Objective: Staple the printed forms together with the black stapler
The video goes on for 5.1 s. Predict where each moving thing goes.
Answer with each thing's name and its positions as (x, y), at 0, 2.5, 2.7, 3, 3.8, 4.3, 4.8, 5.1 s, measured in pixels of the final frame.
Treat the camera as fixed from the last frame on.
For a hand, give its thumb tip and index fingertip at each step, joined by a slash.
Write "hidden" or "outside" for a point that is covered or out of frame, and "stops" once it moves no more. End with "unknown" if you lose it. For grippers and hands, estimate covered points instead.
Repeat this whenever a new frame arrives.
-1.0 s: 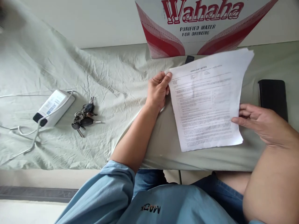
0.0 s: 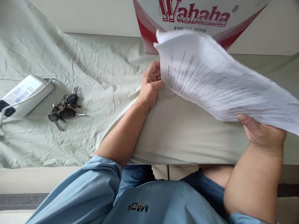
stack of white printed forms: (220, 84) (198, 118) (197, 118) (198, 117) (202, 116) (202, 111) stops
left hand: (166, 81)/(163, 74) (167, 87)/(175, 76) (167, 86)/(178, 69) (172, 85)/(180, 76) (168, 67)/(169, 76) (181, 88)/(167, 91) (179, 76)/(167, 89) (182, 74)/(168, 89)

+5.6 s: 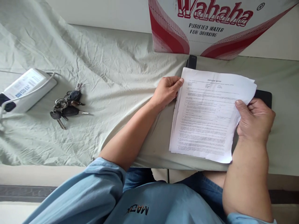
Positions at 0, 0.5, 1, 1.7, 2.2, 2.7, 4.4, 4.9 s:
stack of white printed forms: (209, 115) (208, 115) (207, 114) (206, 114) (206, 113) (204, 104) (225, 100) (223, 94)
left hand: (193, 76)/(176, 91) (188, 80)/(177, 91) (188, 79)/(177, 91) (183, 77)/(176, 90) (183, 79)/(176, 90) (187, 69)/(176, 83) (182, 89)/(185, 62) (174, 88)/(174, 84)
right hand: (233, 100)/(238, 103) (232, 102)/(237, 103) (231, 102)/(236, 103) (240, 98)/(245, 99) (239, 95)/(243, 99) (220, 114)/(226, 104) (286, 159)/(257, 140) (240, 125)/(257, 115)

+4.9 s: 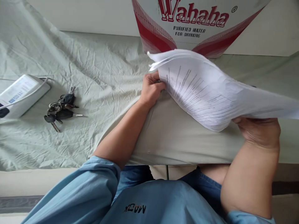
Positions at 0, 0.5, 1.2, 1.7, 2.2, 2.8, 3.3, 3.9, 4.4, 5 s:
stack of white printed forms: (210, 90) (223, 79) (202, 114) (206, 117) (202, 117) (201, 130) (198, 124) (198, 119) (202, 124) (202, 114)
black stapler: (178, 68) (178, 68) (178, 68) (178, 68) (178, 68) (178, 68) (178, 68) (178, 68) (179, 61) (179, 61)
left hand: (166, 87)/(166, 83) (180, 88)/(173, 85) (184, 95)/(176, 101) (185, 95)/(176, 93) (185, 91)/(174, 92) (173, 87)/(170, 82) (167, 87)/(174, 87) (168, 84)/(179, 75) (168, 83)/(173, 70) (188, 86)/(171, 93)
right hand: (227, 117)/(242, 107) (233, 107)/(249, 96) (246, 107)/(241, 100) (227, 104)/(233, 105) (223, 102)/(225, 105) (211, 110)/(215, 109) (208, 104)/(211, 104) (210, 101)/(213, 100) (215, 107)/(216, 105) (219, 99)/(223, 98)

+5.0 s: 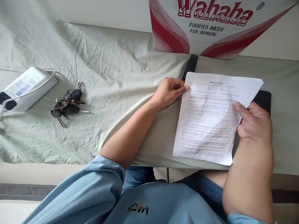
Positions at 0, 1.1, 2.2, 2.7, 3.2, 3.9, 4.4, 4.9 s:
stack of white printed forms: (211, 118) (211, 116) (210, 114) (209, 113) (214, 68) (237, 71) (244, 85) (220, 124)
left hand: (199, 88)/(179, 94) (188, 66)/(186, 87) (188, 71)/(189, 77) (195, 78)/(190, 86) (164, 58)/(170, 58) (189, 82)/(186, 76) (195, 91)/(183, 90) (196, 93)/(180, 100)
right hand: (231, 103)/(234, 102) (234, 102)/(241, 100) (241, 100)/(246, 101) (237, 97)/(243, 100) (227, 116)/(238, 92) (249, 122)/(279, 98) (244, 111)/(264, 92) (273, 109)/(263, 104)

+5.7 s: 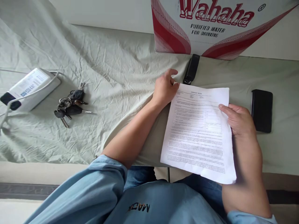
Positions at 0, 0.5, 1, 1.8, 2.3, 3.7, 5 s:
stack of white printed forms: (199, 132) (201, 128) (203, 127) (199, 128) (206, 118) (219, 126) (213, 123)
black stapler: (192, 69) (192, 69) (192, 67) (190, 66) (190, 66) (189, 80) (187, 72)
left hand: (175, 85)/(178, 76) (174, 84)/(182, 81) (177, 84)/(186, 75) (176, 81)/(185, 68) (199, 78)/(179, 92) (190, 92)/(195, 90) (201, 87)/(184, 93)

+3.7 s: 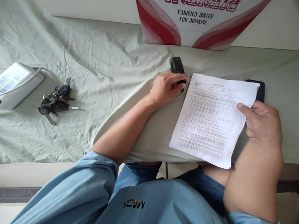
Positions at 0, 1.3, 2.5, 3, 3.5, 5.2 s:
stack of white printed forms: (213, 118) (206, 115) (202, 114) (201, 116) (196, 107) (226, 75)
black stapler: (178, 71) (174, 61) (174, 61) (174, 61) (174, 61) hidden
left hand: (182, 84)/(187, 83) (190, 77)/(176, 85) (186, 69)/(172, 84) (187, 67)/(175, 84) (182, 67)/(175, 78) (182, 85)/(171, 84)
right hand: (233, 104)/(238, 101) (228, 97)/(234, 95) unknown

